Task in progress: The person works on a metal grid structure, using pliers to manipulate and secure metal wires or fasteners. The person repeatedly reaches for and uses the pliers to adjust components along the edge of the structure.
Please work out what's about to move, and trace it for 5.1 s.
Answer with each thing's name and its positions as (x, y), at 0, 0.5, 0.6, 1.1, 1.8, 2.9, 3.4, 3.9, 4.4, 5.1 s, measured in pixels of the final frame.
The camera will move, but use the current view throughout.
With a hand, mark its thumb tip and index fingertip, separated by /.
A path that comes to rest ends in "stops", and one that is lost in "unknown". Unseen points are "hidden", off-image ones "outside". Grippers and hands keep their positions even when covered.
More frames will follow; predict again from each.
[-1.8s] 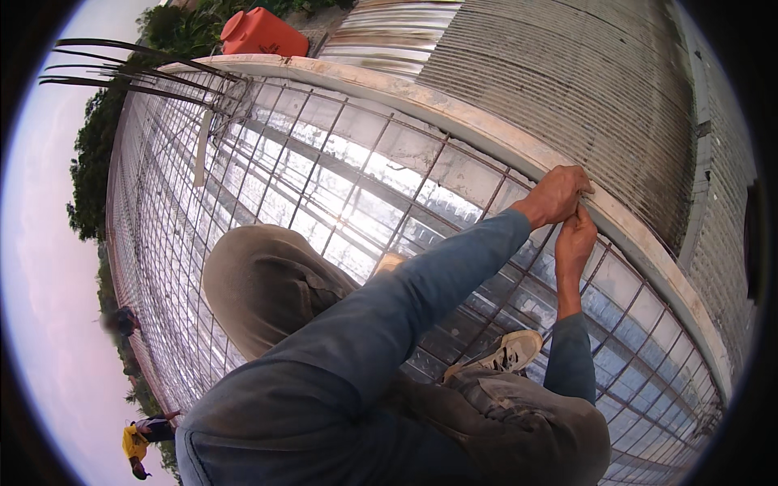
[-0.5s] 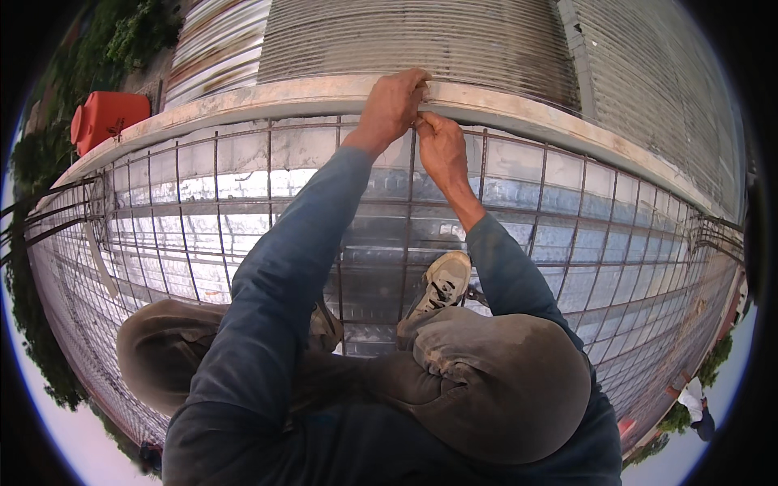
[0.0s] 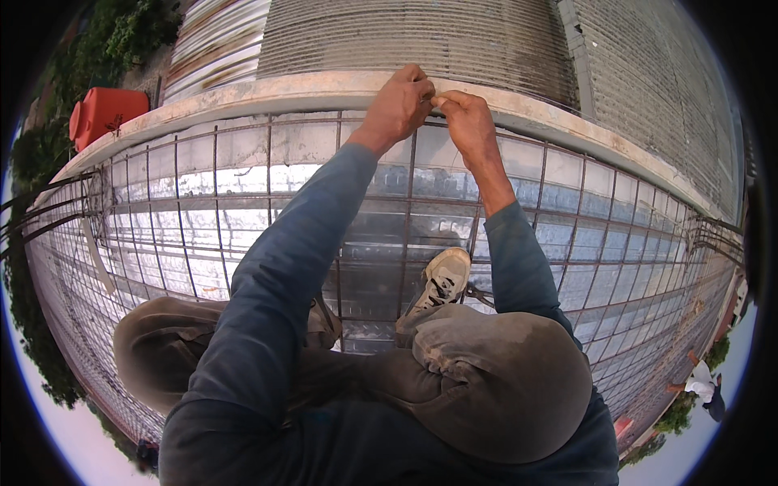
steel pincer pliers with dark handles: (481, 296) (481, 296) (481, 296) (481, 296) (481, 296) (481, 296) (493, 291) (571, 288) (574, 195) (448, 210)
thin metal tie wire: (434, 100) (424, 108) (425, 111) (425, 111) (411, 161) (421, 155) (420, 151) (412, 155) (422, 154) (429, 175)
left hand: (428, 101)/(430, 93) (419, 90)/(415, 87) (424, 90)/(418, 87) (422, 94)/(416, 90) (417, 136)/(414, 129) (417, 178)/(407, 177) (411, 174)/(406, 173) (406, 175)/(405, 176) (409, 176)/(405, 177) (418, 175)/(414, 179)
right hand: (439, 100)/(433, 100) (433, 117)/(423, 116) (426, 120)/(417, 119) (423, 123)/(415, 122) (413, 183)/(404, 188) (492, 309)/(509, 285) (514, 312)/(517, 298) (496, 311)/(499, 289) (502, 241)/(489, 211) (475, 243)/(480, 236)

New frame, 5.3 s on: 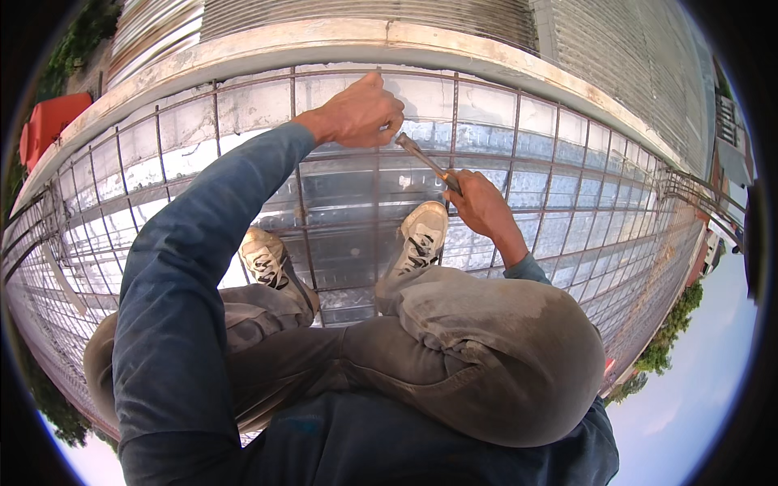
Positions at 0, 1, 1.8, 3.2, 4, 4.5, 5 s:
steel pincer pliers with dark handles: (430, 164) (455, 148) (478, 184) (486, 162) stops
thin metal tie wire: (396, 126) (422, 120) (433, 118) (380, 60) (381, 72) stops
left hand: (385, 128)/(381, 133) (415, 124)/(407, 129) (399, 124)/(401, 129) (395, 7)/(372, 11) (396, 55)/(364, 46) (380, 70)/(363, 47) (382, 59)/(363, 45)
right hand: (446, 193)/(451, 184) (461, 181)/(468, 179) (465, 135)/(467, 124) (379, 86)/(371, 91) (375, 84)/(373, 91) (386, 84)/(384, 80) (376, 83)/(367, 80)

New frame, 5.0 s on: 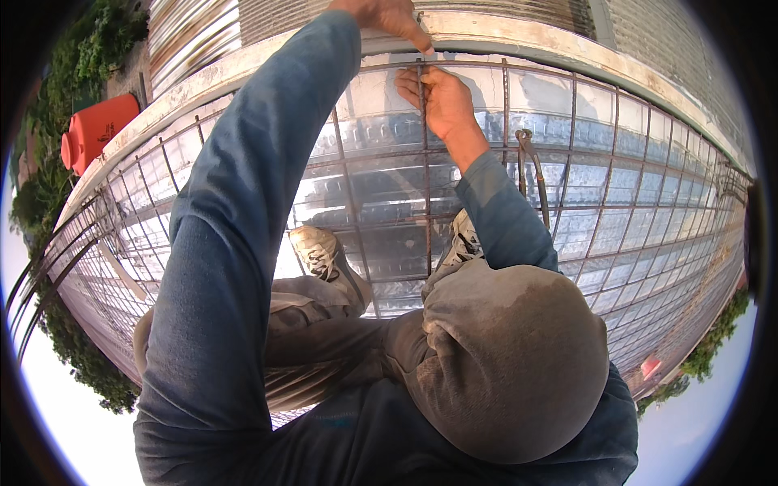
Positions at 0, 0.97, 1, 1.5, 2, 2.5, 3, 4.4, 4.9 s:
thin metal tie wire: (423, 66) (427, 61) (429, 58) (429, 56) (433, 62) (419, 64) (413, 83) (421, 74) (420, 76)
left hand: (422, 48)/(401, 32) (424, 48)/(402, 30) (425, 47)/(403, 31) (426, 47)/(398, 28) (424, 57)/(405, 29) (424, 57)/(408, 25) (391, 78)/(396, 85) (406, 65)/(408, 62) (407, 74)/(405, 69)
right hand: (420, 73)/(410, 69) (417, 69)/(421, 75) (413, 67)/(417, 72) (430, 63)/(427, 63) (438, 64)/(431, 68) (420, 71)/(410, 69) (411, 66)/(412, 75) (412, 65)/(421, 80) (430, 68)/(430, 74)

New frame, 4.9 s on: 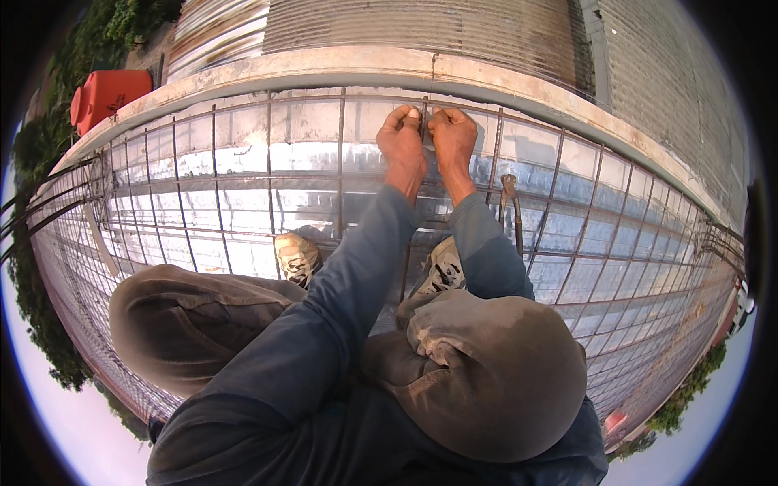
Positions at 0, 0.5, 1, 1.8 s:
thin metal tie wire: (424, 114) (422, 113) (427, 103) (432, 100)
left hand: (413, 111)/(412, 106) (416, 116)/(419, 113) (413, 104)/(412, 100) (427, 106)/(430, 110)
right hand: (435, 109)/(433, 115) (423, 108)/(424, 107) (442, 101)/(442, 105) (443, 93)/(443, 94)

